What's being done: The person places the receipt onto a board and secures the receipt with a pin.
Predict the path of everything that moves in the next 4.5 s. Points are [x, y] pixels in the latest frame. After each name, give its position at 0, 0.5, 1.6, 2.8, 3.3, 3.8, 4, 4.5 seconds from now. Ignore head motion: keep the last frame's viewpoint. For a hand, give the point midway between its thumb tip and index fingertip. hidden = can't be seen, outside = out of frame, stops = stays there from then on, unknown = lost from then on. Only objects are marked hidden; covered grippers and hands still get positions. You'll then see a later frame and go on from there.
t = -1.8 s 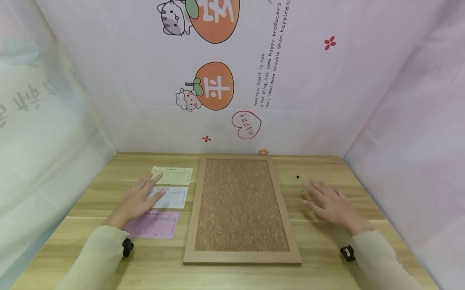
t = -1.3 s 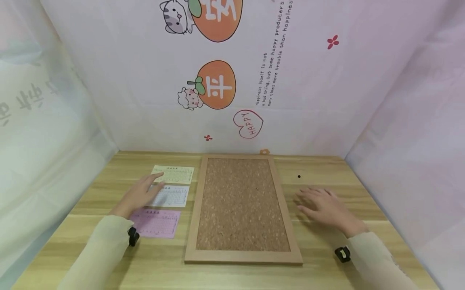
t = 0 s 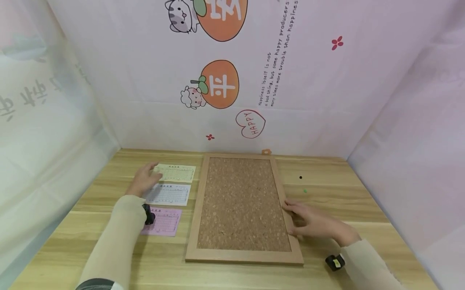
left hand: [164, 168] [163, 166] [164, 173] [159, 166] [159, 165] [160, 163] stops

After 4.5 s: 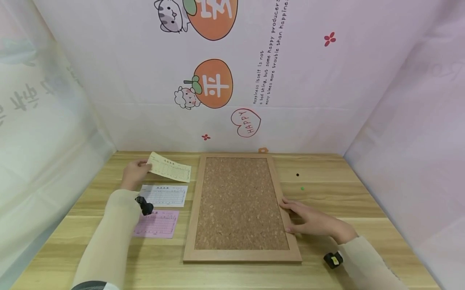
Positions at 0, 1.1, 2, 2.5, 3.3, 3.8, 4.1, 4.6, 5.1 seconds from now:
yellow receipt: [169, 168] [178, 163] [195, 165] [205, 167] [223, 168] [228, 167] [230, 168] [234, 169] [236, 173]
left hand: [153, 162] [161, 163] [179, 165] [189, 165] [206, 164] [212, 164] [214, 164] [218, 166] [219, 171]

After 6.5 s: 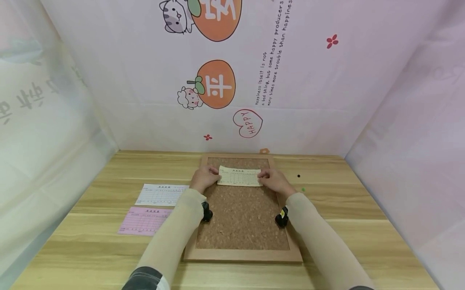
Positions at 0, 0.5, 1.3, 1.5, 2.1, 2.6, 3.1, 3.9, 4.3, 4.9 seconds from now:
right hand: [263, 178] [264, 178] [264, 178] [264, 178] [264, 178] [264, 177] [276, 170] [305, 170] [305, 174] [305, 174]

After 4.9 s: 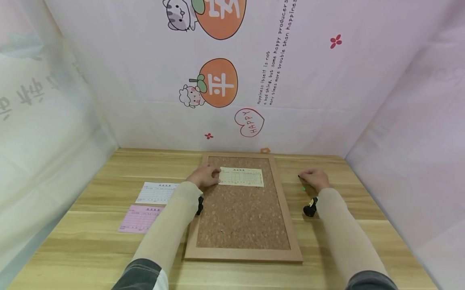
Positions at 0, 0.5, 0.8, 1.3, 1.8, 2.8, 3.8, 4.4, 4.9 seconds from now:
black push pin: [299, 176] [301, 175] [301, 176] [301, 176] [299, 172] [274, 165] [251, 166] [243, 166] [239, 168]
right hand: [306, 174] [306, 175] [306, 176] [306, 175] [304, 173] [280, 164] [256, 165] [248, 166] [244, 168]

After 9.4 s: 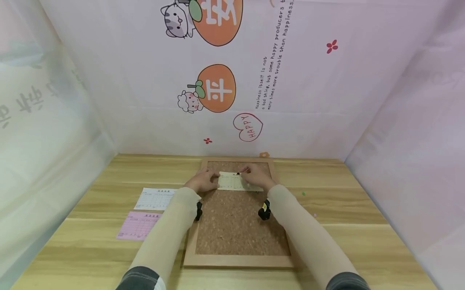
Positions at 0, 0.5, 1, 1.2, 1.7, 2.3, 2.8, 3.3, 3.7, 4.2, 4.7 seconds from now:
left hand: [224, 180] [224, 180] [224, 180] [224, 180] [224, 180] [223, 180] [219, 177] [204, 179] [185, 184] [165, 188] [153, 193]
right hand: [245, 173] [255, 177] [265, 185] [270, 190] [279, 192] stops

